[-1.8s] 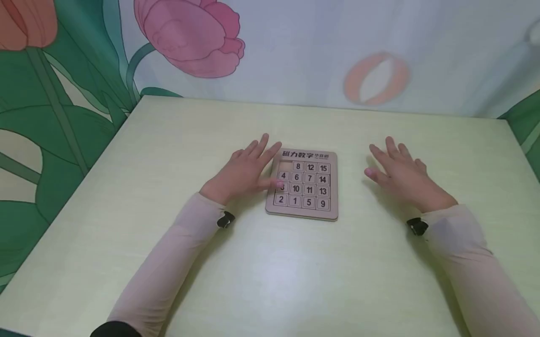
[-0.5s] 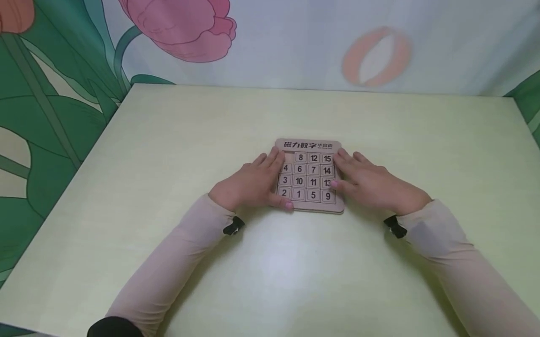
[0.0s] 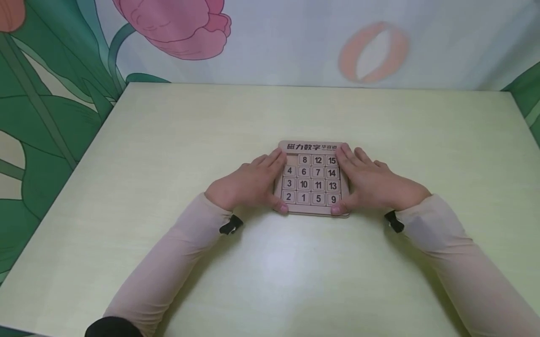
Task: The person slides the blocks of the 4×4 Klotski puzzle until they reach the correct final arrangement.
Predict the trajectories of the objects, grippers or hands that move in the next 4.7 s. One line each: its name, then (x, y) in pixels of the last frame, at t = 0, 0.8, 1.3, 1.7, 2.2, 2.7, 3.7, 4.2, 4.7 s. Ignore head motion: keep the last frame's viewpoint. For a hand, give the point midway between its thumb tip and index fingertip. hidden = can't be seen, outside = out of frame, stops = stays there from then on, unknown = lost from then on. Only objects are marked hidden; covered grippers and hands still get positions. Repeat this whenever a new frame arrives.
number 8 tile: (305, 160) (305, 160) (305, 160) (299, 161) (295, 161) stops
number 12 tile: (318, 160) (318, 160) (318, 160) (318, 160) (318, 160) (335, 164) hidden hidden hidden
number 15 tile: (332, 161) (332, 161) (332, 161) (332, 161) (332, 161) (332, 161) (338, 162) (322, 161) (319, 160)

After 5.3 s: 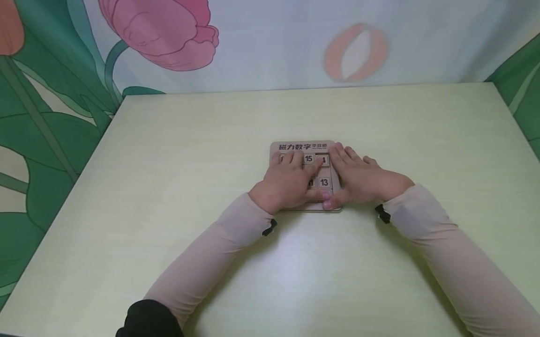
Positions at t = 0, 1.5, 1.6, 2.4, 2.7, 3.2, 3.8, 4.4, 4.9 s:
number 13 tile: (324, 183) (324, 183) (323, 182) (322, 174) stops
number 9 tile: (325, 195) (325, 195) (325, 195) (325, 195) (325, 195) (325, 195) (324, 194) (323, 186) (323, 182)
left hand: (322, 175) (325, 196) (325, 195) (325, 187) unknown

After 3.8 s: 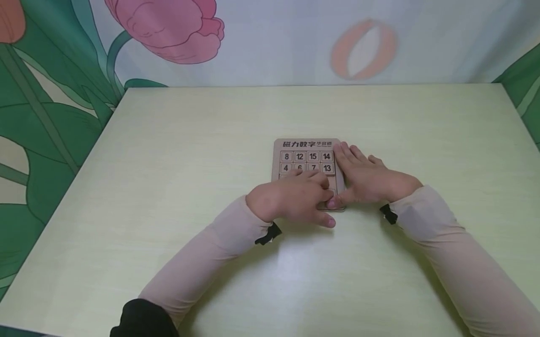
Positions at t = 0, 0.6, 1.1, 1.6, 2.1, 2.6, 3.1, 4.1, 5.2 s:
number 9 tile: (329, 193) (328, 184) stops
number 5 tile: hidden hidden hidden hidden hidden (318, 194) (326, 194) (330, 194) hidden
left hand: (328, 209) (328, 201) (329, 192) (318, 210) (320, 215) (322, 211) (327, 211) (331, 214) (336, 203)

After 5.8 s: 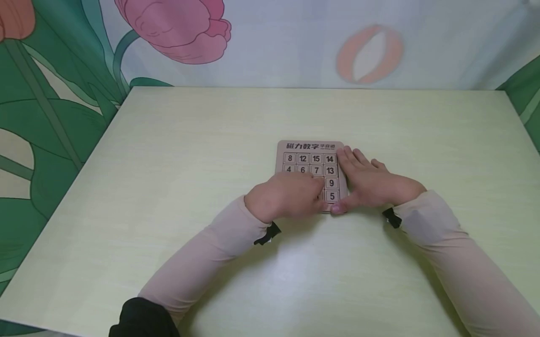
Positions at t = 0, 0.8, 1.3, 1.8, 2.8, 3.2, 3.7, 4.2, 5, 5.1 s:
left hand: (321, 196) (315, 200) (320, 204) (326, 203) (310, 202) (308, 202) (312, 191) (310, 191) (313, 193) (313, 194)

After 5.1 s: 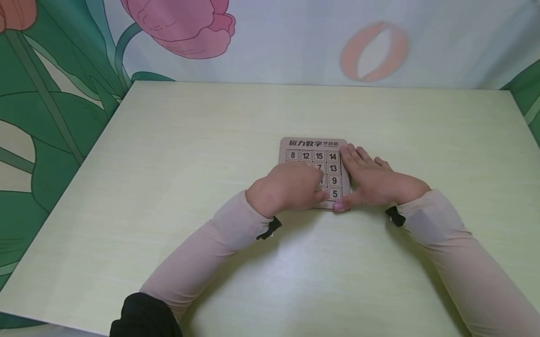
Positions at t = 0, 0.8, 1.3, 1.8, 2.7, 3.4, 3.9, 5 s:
left hand: (316, 192) (315, 191) (316, 186) (311, 188) (314, 184) (315, 181) (314, 190) (314, 181)

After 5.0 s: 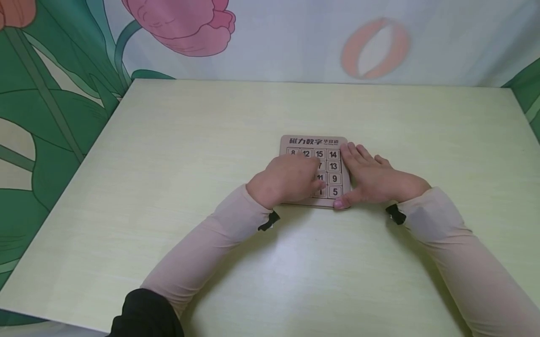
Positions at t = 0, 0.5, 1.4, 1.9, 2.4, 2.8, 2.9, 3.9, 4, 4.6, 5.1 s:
left hand: (315, 178) (312, 173) (304, 154) (301, 152) (304, 152) (303, 152) (303, 153) (310, 163) (309, 164) (304, 169) (293, 166)

